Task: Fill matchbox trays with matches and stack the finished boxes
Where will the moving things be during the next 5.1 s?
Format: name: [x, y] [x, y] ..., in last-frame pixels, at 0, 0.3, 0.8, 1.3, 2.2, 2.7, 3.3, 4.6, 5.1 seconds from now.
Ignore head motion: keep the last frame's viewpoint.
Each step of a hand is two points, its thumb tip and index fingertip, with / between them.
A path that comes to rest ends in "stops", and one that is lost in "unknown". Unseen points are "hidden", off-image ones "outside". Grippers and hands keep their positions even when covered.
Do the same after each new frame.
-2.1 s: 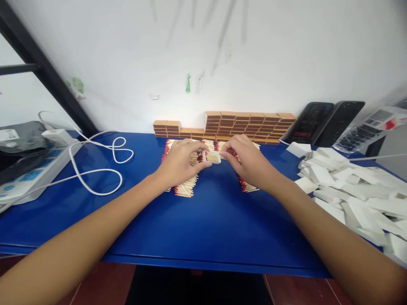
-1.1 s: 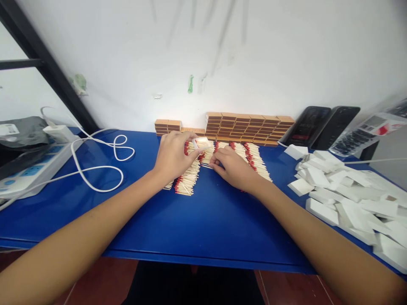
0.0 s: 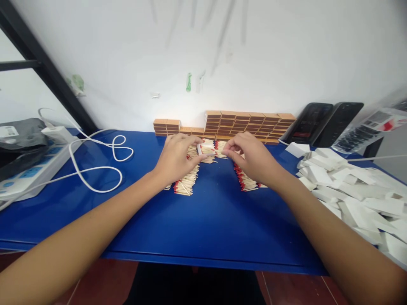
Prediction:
white matchbox tray: [206, 149] [214, 156] [203, 144] [201, 145] [203, 146] [209, 157] [212, 158] [204, 147] [208, 153]
red-tipped matchstick: hidden hidden hidden [206, 172] [206, 172] [206, 172] [206, 172] [204, 175] [218, 155]
left hand: [205, 158]/[203, 145] [212, 165]/[212, 152] [203, 151]/[198, 140] [202, 150]/[197, 141] [203, 151]/[198, 141] [209, 163]/[206, 151] [212, 165]/[210, 154] [205, 153]/[201, 143] [208, 161]/[205, 150]
right hand: [222, 152]/[225, 156] [217, 155]/[221, 159] [218, 159]/[220, 163] [224, 159]/[228, 164] [220, 165]/[224, 170] [225, 153]/[228, 158] [220, 156]/[221, 160] [208, 174]/[211, 175] [221, 154]/[227, 159]

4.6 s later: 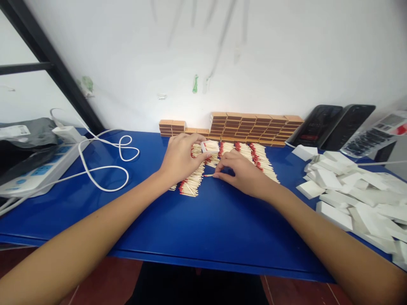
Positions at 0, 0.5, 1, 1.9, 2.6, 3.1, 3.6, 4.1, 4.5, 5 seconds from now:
white matchbox tray: [210, 147] [214, 153] [220, 159] [208, 146] [215, 156] [208, 147] [208, 148] [208, 148] [208, 149] [215, 155]
red-tipped matchstick: [209, 175] [224, 156] hidden hidden hidden hidden hidden hidden hidden hidden
red-tipped matchstick: hidden hidden hidden [214, 170] [218, 155] hidden hidden hidden hidden hidden
red-tipped matchstick: hidden hidden hidden hidden hidden [210, 166] [209, 168] [209, 167] [210, 167] [219, 152]
left hand: [211, 153]/[207, 143] [214, 162]/[211, 150] [221, 169]/[218, 157] [206, 153]/[202, 142] [215, 161]/[213, 150] [207, 154]/[203, 143] [207, 154]/[205, 144] [207, 155]/[205, 145] [209, 154]/[204, 145] [217, 162]/[212, 151]
right hand: [214, 174]/[217, 176] [228, 154]/[233, 159] [220, 161]/[224, 163] [221, 167]/[223, 171] [224, 154]/[224, 159] [217, 166]/[218, 170] [214, 168]/[216, 170] [214, 167]/[214, 170] [217, 167]/[219, 172] [225, 153]/[227, 156]

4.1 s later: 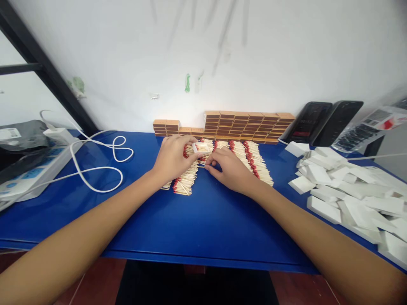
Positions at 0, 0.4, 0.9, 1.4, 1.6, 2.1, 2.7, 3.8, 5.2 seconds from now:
white matchbox tray: [201, 147] [200, 149] [208, 155] [211, 156] [210, 156] [200, 146] stops
red-tipped matchstick: [203, 167] [204, 167] [212, 152] hidden hidden hidden hidden hidden hidden
left hand: [200, 155]/[198, 145] [202, 154]/[197, 145] [209, 161]/[205, 150] [212, 164]/[209, 152] [211, 163]/[207, 152] [200, 152]/[195, 141] [201, 152]/[197, 142] [202, 154]/[198, 143] [198, 151]/[193, 142]
right hand: [207, 166]/[208, 169] [211, 166]/[213, 171] [217, 152]/[219, 155] [216, 154]/[217, 157] [218, 152]/[217, 155] [213, 164]/[214, 166] [214, 168]/[216, 172] [216, 166]/[218, 169] [211, 162]/[214, 166]

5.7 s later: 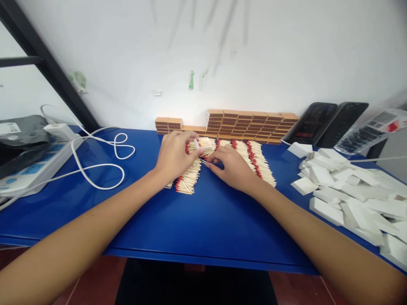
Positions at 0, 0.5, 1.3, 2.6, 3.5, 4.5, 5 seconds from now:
white matchbox tray: [203, 144] [203, 145] [204, 145] [204, 144] [204, 144] [210, 151] [214, 154]
left hand: [202, 149]/[198, 140] [204, 152]/[198, 142] [204, 152]/[200, 142] [203, 151]/[199, 141] [205, 152]/[200, 142] [209, 158]/[206, 146] [213, 160]/[210, 150]
right hand: [207, 163]/[208, 165] [216, 162]/[217, 164] [212, 167]/[215, 170] [216, 158]/[215, 162] [216, 160]/[215, 163] [222, 151]/[224, 154] [218, 153]/[219, 157]

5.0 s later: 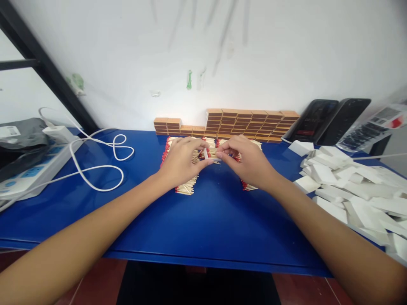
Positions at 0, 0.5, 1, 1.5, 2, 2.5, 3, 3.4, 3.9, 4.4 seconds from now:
white matchbox tray: [214, 154] [206, 148] [206, 149] [206, 150] [212, 156] [214, 154] [214, 157] [206, 147] [207, 149] [213, 155]
red-tipped matchstick: hidden hidden hidden hidden [214, 165] [214, 165] [214, 165] [214, 165] [212, 167] [216, 155]
left hand: [212, 161]/[209, 150] [208, 154]/[202, 144] [207, 155]/[202, 145] [207, 156]/[202, 145] [212, 163]/[210, 152] [214, 163]/[210, 151] [214, 165]/[212, 153] [206, 155]/[202, 144] [208, 156]/[202, 144] [211, 161]/[209, 150]
right hand: [217, 153]/[219, 157] [216, 163]/[217, 165] [219, 165]/[223, 168] [219, 165]/[223, 170] [221, 154]/[224, 158] [222, 155]/[225, 156] [221, 158]/[224, 162] [221, 161]/[218, 161] [220, 167]/[222, 172] [222, 157]/[225, 160]

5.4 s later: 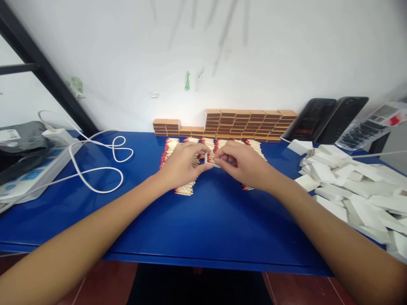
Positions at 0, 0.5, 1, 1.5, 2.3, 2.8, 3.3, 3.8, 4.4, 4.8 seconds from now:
white matchbox tray: [213, 159] [215, 160] [215, 161] [215, 161] [215, 160] [215, 159] [214, 154] [215, 148] [219, 144] [218, 145]
left hand: [213, 166]/[211, 155] [214, 168]/[212, 157] [215, 169]/[212, 157] [214, 167]/[212, 157] [215, 166]/[212, 156] [215, 166]/[213, 156] [214, 161]/[212, 151] [203, 149]/[199, 138] [187, 132]/[186, 127] [186, 130]/[187, 126]
right hand: [217, 160]/[218, 165] [218, 159]/[219, 162] [219, 160]/[223, 164] [217, 158]/[220, 159] [219, 156]/[221, 157] [218, 157]/[224, 161] [217, 152]/[219, 150] [216, 156]/[220, 149] [217, 152]/[222, 144] [217, 153]/[222, 145]

